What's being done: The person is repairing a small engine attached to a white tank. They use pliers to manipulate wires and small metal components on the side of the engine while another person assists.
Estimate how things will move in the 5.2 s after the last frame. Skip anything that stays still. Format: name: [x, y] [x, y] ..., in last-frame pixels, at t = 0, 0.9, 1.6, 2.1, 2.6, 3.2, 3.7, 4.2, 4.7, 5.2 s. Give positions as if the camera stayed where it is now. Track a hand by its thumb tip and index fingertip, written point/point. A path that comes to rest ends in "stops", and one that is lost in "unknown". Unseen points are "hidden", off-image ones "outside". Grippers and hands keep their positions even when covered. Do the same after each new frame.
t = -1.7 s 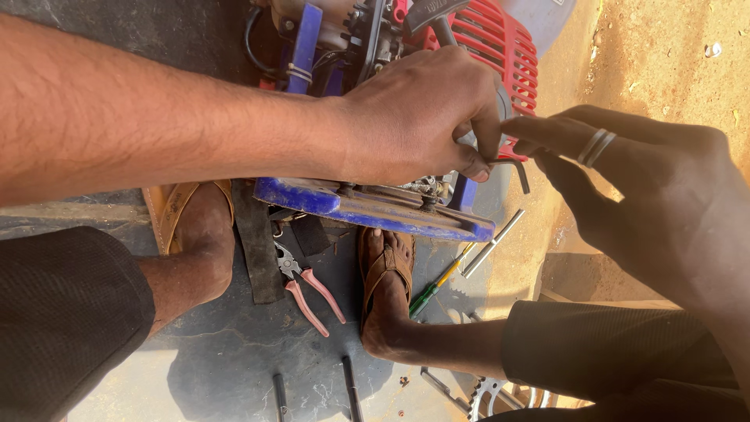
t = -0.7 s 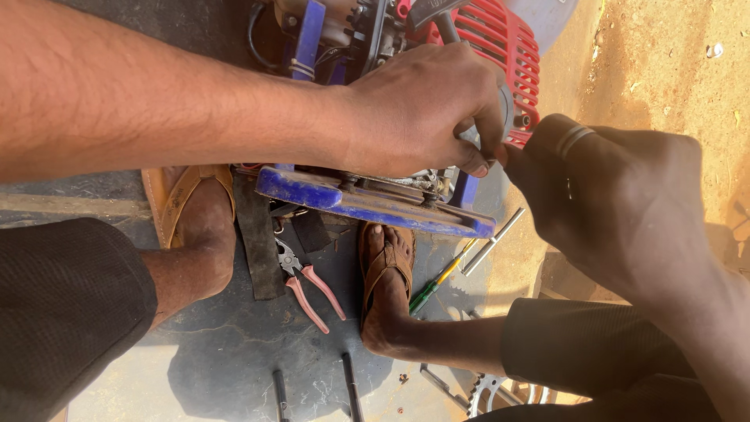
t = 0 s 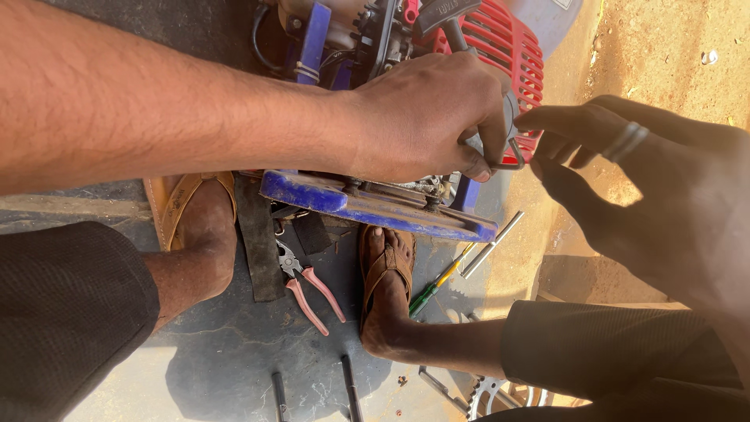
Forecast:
L-shaped metal hex key: [510, 164] [508, 172] [511, 160] [520, 184] [509, 167] [514, 173] [509, 154] [507, 166] [492, 155] [480, 142]
left hand: [484, 181]/[486, 169] [479, 179]/[482, 172] [489, 177]/[489, 168] [482, 183]/[488, 171] [485, 179]/[483, 172] [483, 184]/[483, 170] [491, 184]/[498, 171] [489, 181]/[490, 171] [498, 175]/[491, 165] [495, 175]/[492, 149]
right hand: [541, 167]/[531, 121] [529, 198]/[510, 159] [525, 177]/[528, 144] [525, 194]/[519, 168] [525, 187]/[522, 139] [537, 190]/[518, 138] [508, 172]/[513, 170] [537, 182]/[521, 142] [522, 162]/[530, 143] [500, 175]/[519, 164]

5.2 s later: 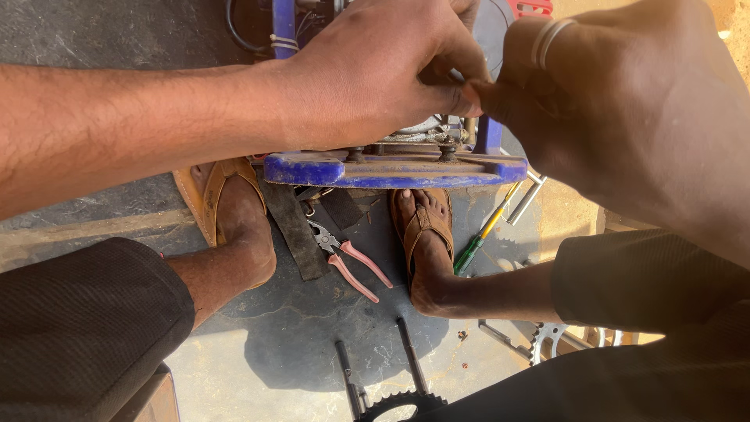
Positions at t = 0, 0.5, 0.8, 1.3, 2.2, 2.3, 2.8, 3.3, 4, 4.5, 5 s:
L-shaped metal hex key: [461, 79] [491, 86] [478, 86] [465, 95] [468, 72] [473, 43] outside outside [464, 3] [455, 9] [452, 17]
left hand: [484, 111]/[478, 84] [475, 104]/[479, 87] [446, 92]/[491, 70] [424, 89]/[491, 51] [416, 90]/[472, 40] [397, 78]/[413, 31] [360, 123]/[372, 94] [362, 130]/[367, 106] [403, 101]/[414, 37] [403, 80]/[419, 39] [453, 30]/[440, 24]
right hand: [489, 109]/[510, 91] [510, 113]/[487, 50] [530, 93]/[524, 57] [493, 87]/[517, 103] [503, 75]/[493, 45] [521, 35]/[509, 4] outside outside outside [484, 4]/outside outside/[483, 9]

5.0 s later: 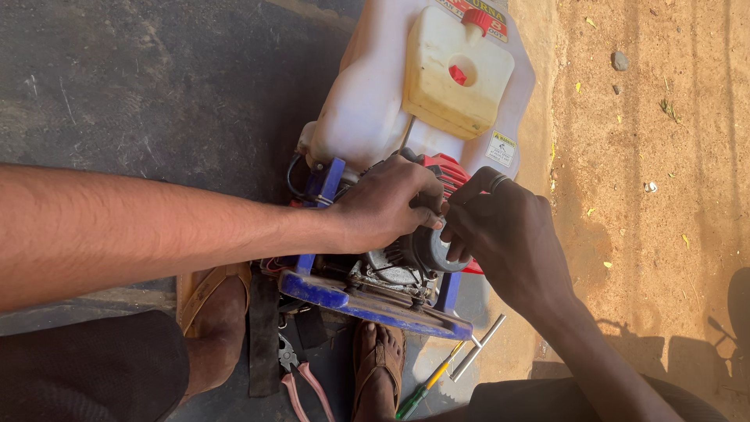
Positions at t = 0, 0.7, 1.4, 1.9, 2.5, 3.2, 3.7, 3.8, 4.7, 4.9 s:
L-shaped metal hex key: [442, 218] [450, 212] [449, 214] [449, 217] [450, 218] [457, 216] [444, 210] [445, 210] [452, 205] [448, 210]
right hand: [449, 206]/[460, 221] [463, 205]/[476, 195] [473, 189]/[487, 201] [457, 234]/[436, 197] [460, 217]/[476, 227] [465, 236]/[451, 203] [448, 210]/[463, 211] [446, 204]/[463, 223] [467, 209]/[457, 180] [454, 207]/[463, 201]

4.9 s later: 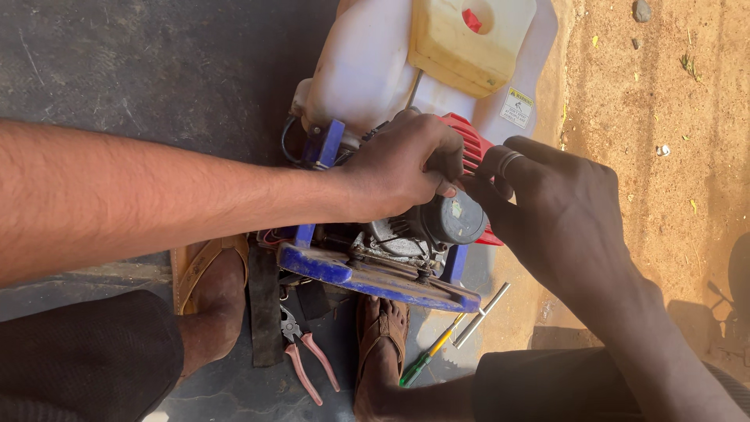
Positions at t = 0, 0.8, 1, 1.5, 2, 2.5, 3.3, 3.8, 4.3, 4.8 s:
L-shaped metal hex key: [459, 183] [459, 190] [459, 192] [464, 194] [469, 196] [467, 174] [472, 182] [466, 196] [470, 187] [474, 186]
left hand: [450, 189]/[448, 184] [450, 188]/[463, 176] [453, 198]/[449, 189] [448, 196]/[454, 190] [451, 188]/[460, 186] [457, 189]/[460, 182] [456, 194]/[453, 192] stops
right hand: [468, 180]/[478, 173] [461, 178]/[487, 193] [467, 177]/[477, 190] [459, 179]/[461, 185] [483, 216]/[459, 184] [462, 193]/[471, 178] [497, 191]/[469, 153] [471, 207]/[464, 186] [483, 198]/[473, 163] [497, 193]/[479, 164]

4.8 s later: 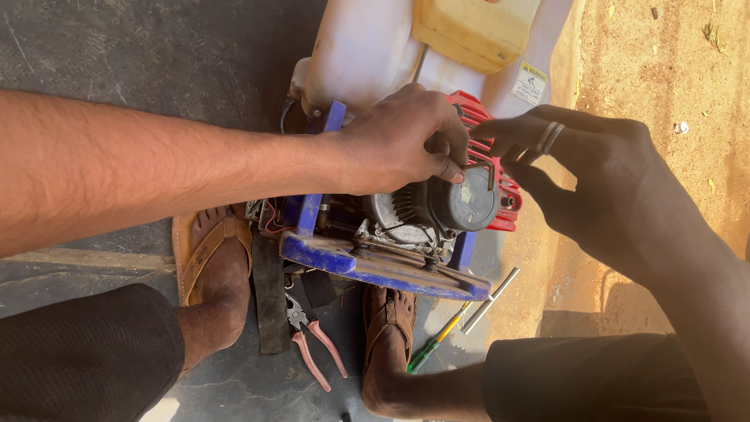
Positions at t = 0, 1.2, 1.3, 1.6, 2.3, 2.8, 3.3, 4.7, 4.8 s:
right hand: [509, 172]/[488, 140] [484, 175]/[465, 135] [487, 165]/[477, 142] [504, 143]/[500, 179] [495, 178]/[486, 137] [512, 158]/[495, 131] [482, 186]/[476, 133] [489, 182]/[473, 156] [477, 193]/[464, 157]

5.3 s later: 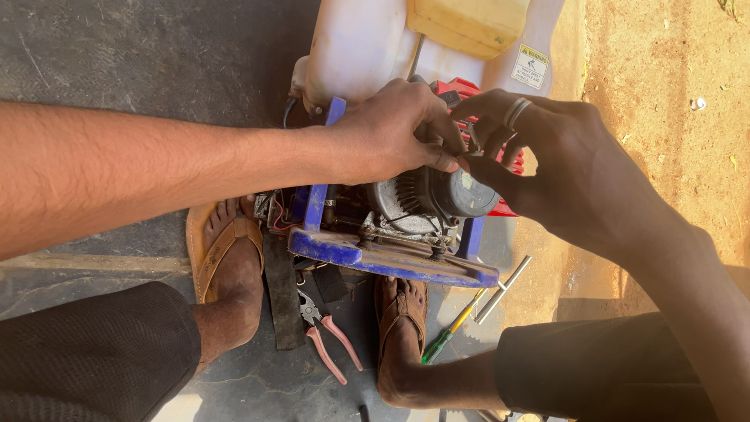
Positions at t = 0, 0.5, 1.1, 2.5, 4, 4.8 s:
L-shaped metal hex key: [471, 150] [470, 155] [470, 160] [468, 135] hidden hidden
left hand: [457, 170]/[460, 160] [455, 169]/[458, 160] [454, 170]/[459, 157] [458, 151]/[458, 143] [423, 149]/[430, 131] [463, 166]/[459, 151]
right hand: [468, 166]/[460, 125] [486, 147]/[511, 153] [480, 173]/[470, 156] [480, 143]/[471, 112] [344, 141]/[361, 131] [493, 160]/[517, 152]

